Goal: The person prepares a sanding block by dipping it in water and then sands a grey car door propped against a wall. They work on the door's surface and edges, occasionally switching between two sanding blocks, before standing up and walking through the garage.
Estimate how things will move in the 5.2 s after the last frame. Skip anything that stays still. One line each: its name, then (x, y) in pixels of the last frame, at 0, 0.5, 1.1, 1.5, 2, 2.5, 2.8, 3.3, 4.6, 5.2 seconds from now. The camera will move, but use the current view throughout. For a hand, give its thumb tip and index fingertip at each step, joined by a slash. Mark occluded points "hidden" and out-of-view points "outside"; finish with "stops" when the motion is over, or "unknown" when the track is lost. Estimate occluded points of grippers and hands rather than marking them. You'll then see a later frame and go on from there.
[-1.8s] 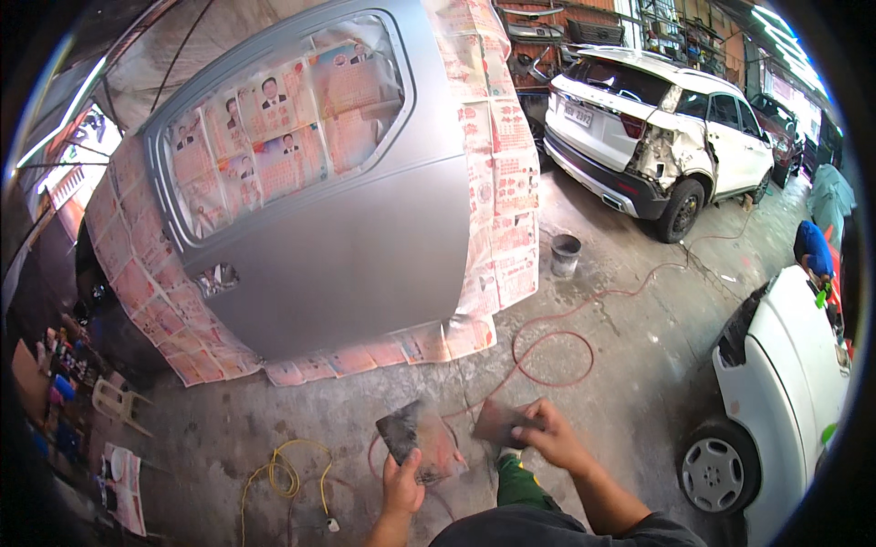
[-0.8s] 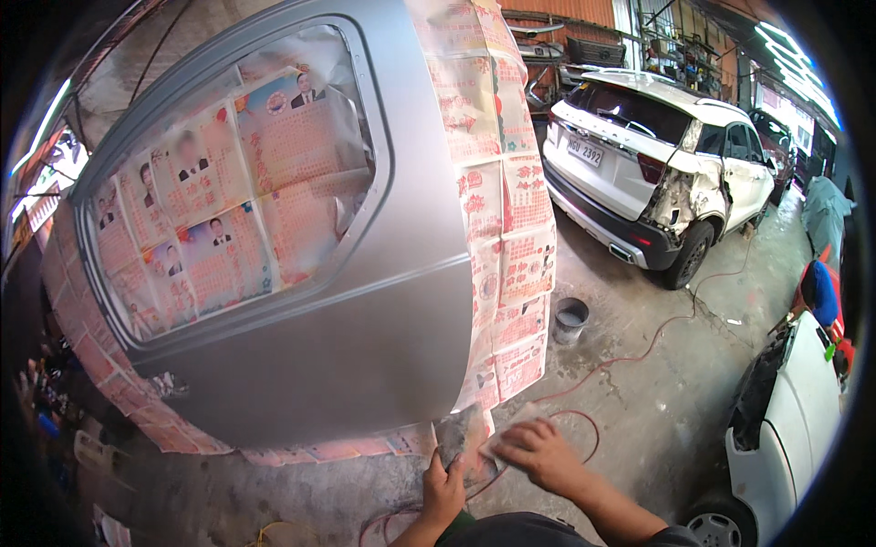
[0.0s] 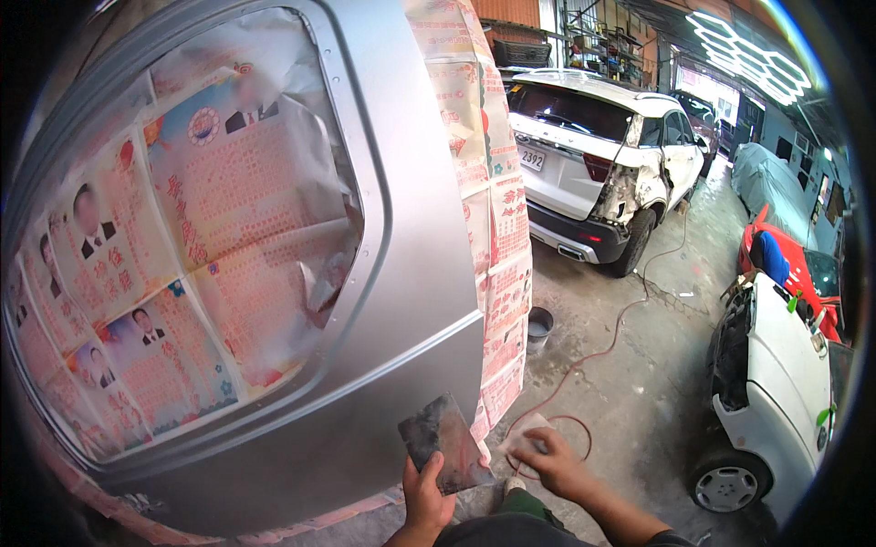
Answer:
metal putty spreader with pink filler: (443, 444) (441, 436) (414, 447) (412, 445) (431, 432) (465, 458) (439, 518) outside outside outside
metal putty spreader with pink edge: (523, 436) (436, 366) (389, 388) (388, 386) (410, 383) (428, 418) (397, 487) outside outside (358, 527)
left hand: (441, 455)/(428, 432) (434, 452)/(418, 424) (413, 460)/(400, 442) (410, 459)/(399, 442) (438, 449)/(430, 436) (470, 475)/(445, 465) (447, 537)/(430, 521) outside outside outside/(351, 543)
right hand: (533, 461)/(514, 448) (488, 353)/(465, 327) (422, 185)/(468, 139) (420, 203)/(469, 147) (528, 340)/(544, 317) (499, 445)/(498, 434) (485, 496)/(478, 488) outside outside (369, 529)/(359, 532)

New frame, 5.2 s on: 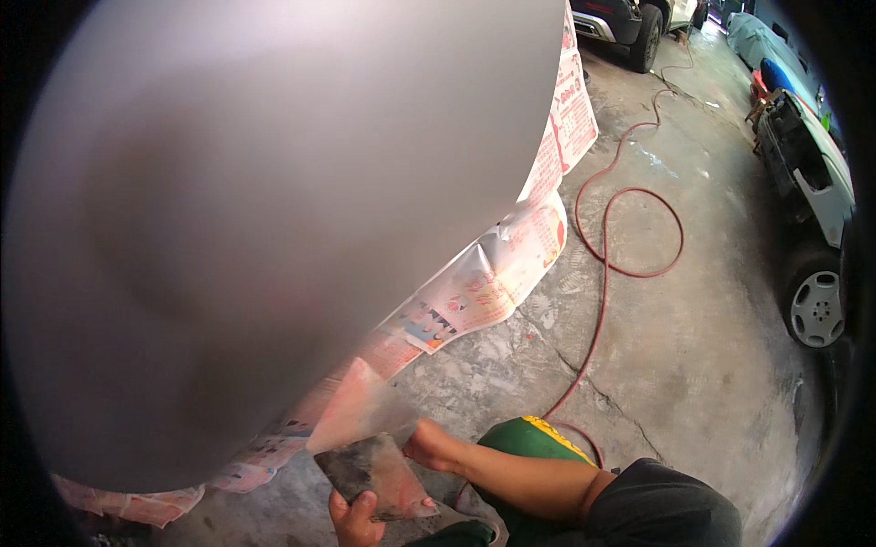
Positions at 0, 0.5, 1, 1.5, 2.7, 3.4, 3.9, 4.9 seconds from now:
metal putty spreader with pink filler: (376, 476) (374, 481) (389, 471) (396, 463) (324, 529) (284, 532) (257, 540) (256, 538)
metal putty spreader with pink edge: (361, 410) (360, 421) (388, 413) (391, 401) (390, 438) (368, 536) (370, 530) (284, 537)
left hand: (366, 496)/(350, 458) (364, 500)/(354, 472) (383, 485)/(376, 459) (385, 476)/(383, 451) (317, 545)/(318, 526) (280, 542)/(273, 524) outside/(253, 534) (255, 544)/(257, 533)
right hand: (390, 412)/(372, 425) (400, 395)/(377, 417) (412, 392)/(381, 403) (410, 397)/(390, 388) (403, 432)/(394, 427) outside/(367, 525) (374, 538)/(366, 523) (303, 543)/(273, 535)

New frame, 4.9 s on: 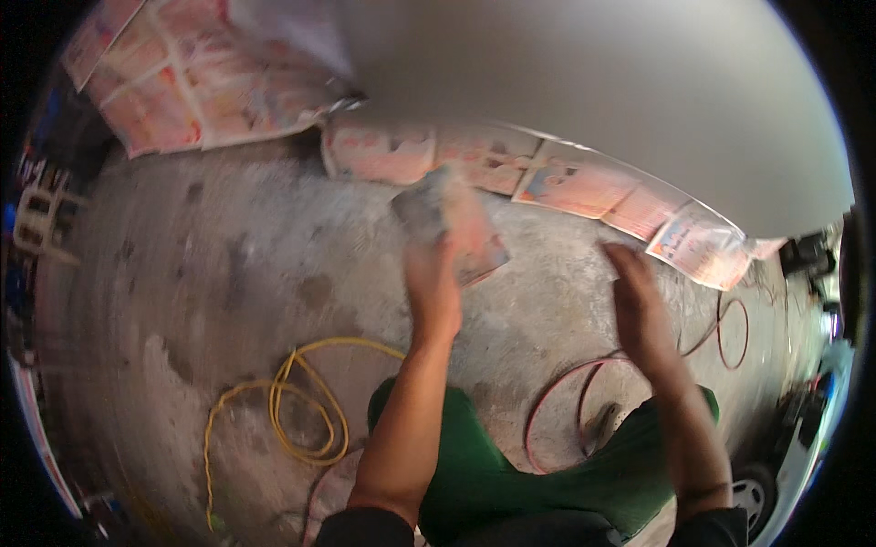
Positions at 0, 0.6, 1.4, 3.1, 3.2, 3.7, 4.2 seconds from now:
metal putty spreader with pink filler: (450, 226) (382, 220) (197, 318) (325, 166) (349, 191) (371, 208) (383, 213)
metal putty spreader with pink edge: (610, 260) (560, 233) (385, 214) (362, 210) (397, 240) (438, 283) (471, 247)
left hand: (451, 233)/(447, 222) (385, 227)/(378, 223) (191, 349)/(150, 332) (306, 179)/(315, 162) (336, 200)/(344, 180) (345, 222)/(342, 210) (364, 218)/(369, 200)
right hand: (624, 286)/(603, 245) (584, 260)/(580, 194) (402, 230)/(372, 200) (403, 292)/(323, 220) (430, 320)/(359, 255) (434, 356)/(378, 313) (470, 314)/(433, 262)

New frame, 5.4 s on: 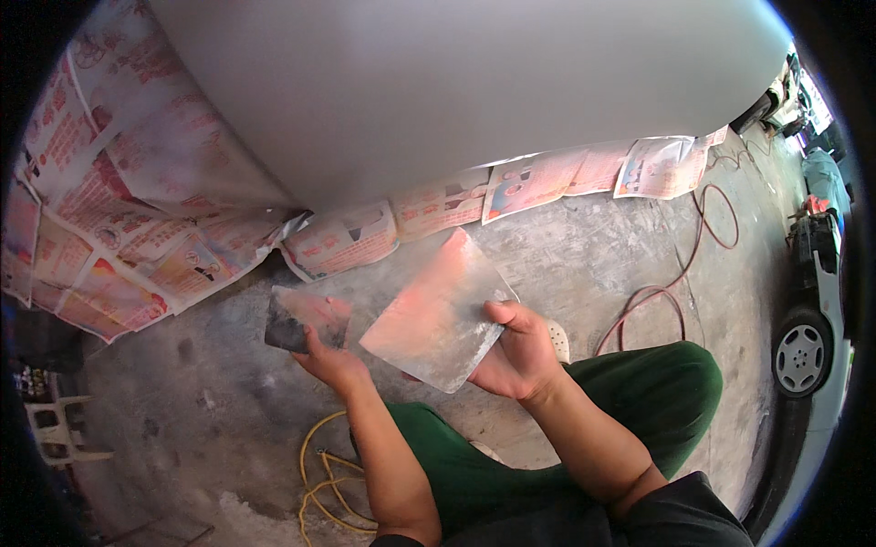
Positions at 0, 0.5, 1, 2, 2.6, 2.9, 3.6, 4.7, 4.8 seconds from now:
metal putty spreader with pink edge: (439, 312) (432, 292) (454, 204) (459, 132) (461, 123) (457, 124) (454, 126) (454, 143) (460, 140)
left hand: (304, 327)/(292, 327) (306, 332)/(288, 336) (303, 334)/(282, 353) (311, 323)/(290, 343) (311, 322)/(292, 332) (313, 322)/(292, 331) (311, 322)/(291, 334) (311, 323)/(291, 341) (312, 322)/(292, 342)
right hand: (499, 294)/(436, 287) (493, 265)/(416, 258) (424, 232)/(446, 192) (426, 172)/(424, 131) (428, 165)/(427, 124) (425, 172)/(422, 129) (419, 168)/(419, 128) (420, 185)/(421, 142) (423, 182)/(428, 137)

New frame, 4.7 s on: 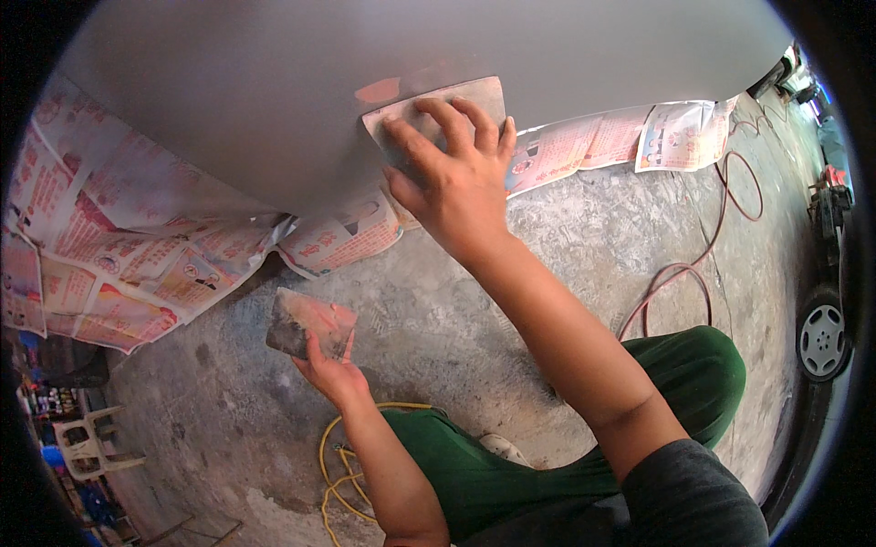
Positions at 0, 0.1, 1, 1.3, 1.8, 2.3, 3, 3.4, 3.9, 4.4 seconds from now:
metal putty spreader with pink filler: (312, 325) (312, 325) (316, 323) (351, 311) (353, 315) (305, 338) (291, 340) (307, 332) (310, 328) (313, 322)
metal putty spreader with pink edge: (434, 124) (439, 120) (433, 101) (451, 153) (403, 346) (416, 309) (432, 278) (445, 123) (439, 109) (437, 115)
left hand: (307, 330)/(294, 346) (308, 329)/(294, 347) (313, 331)/(295, 338) (344, 326)/(322, 318) (349, 334)/(349, 312) (307, 362)/(281, 352) (293, 363)/(274, 362) (304, 347)/(289, 348) (305, 342)/(287, 346) (307, 338)/(290, 336)
right hand: (400, 177)/(391, 129) (403, 174)/(398, 123) (393, 158)/(385, 112) (420, 201)/(416, 152) (431, 399)/(381, 356) (433, 346)/(396, 310) (422, 326)/(401, 288) (408, 167)/(405, 115) (401, 152)/(399, 96) (404, 165)/(395, 117)

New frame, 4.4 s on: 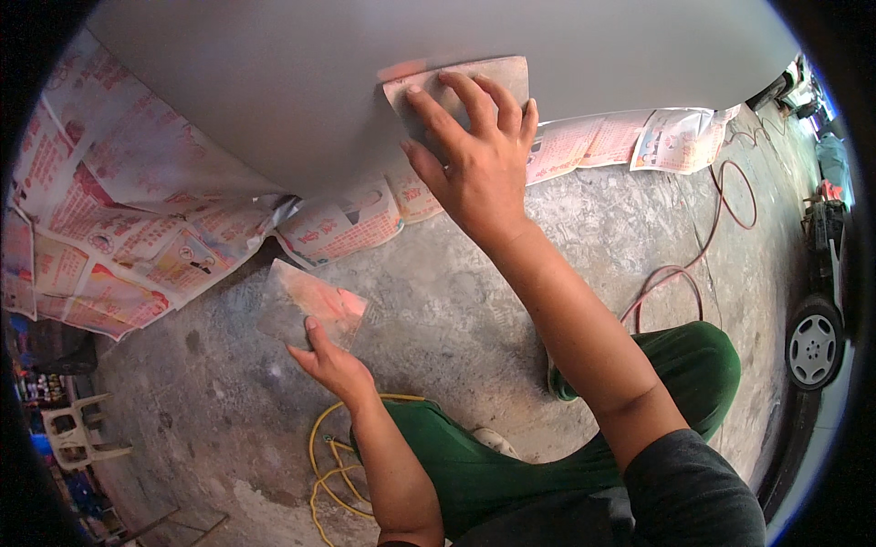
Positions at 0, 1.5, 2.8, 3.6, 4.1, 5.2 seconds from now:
metal putty spreader with pink filler: (312, 306) (313, 308) hidden (313, 307) (308, 309) (391, 303)
metal putty spreader with pink edge: (454, 101) (447, 88) (451, 102) (447, 92) (473, 174) (480, 403)
right hand: (418, 149)/(414, 100) (411, 137)/(400, 91) (416, 151)/(409, 105) (407, 139)/(399, 94) (437, 212)/(449, 170) (499, 436)/(466, 393)

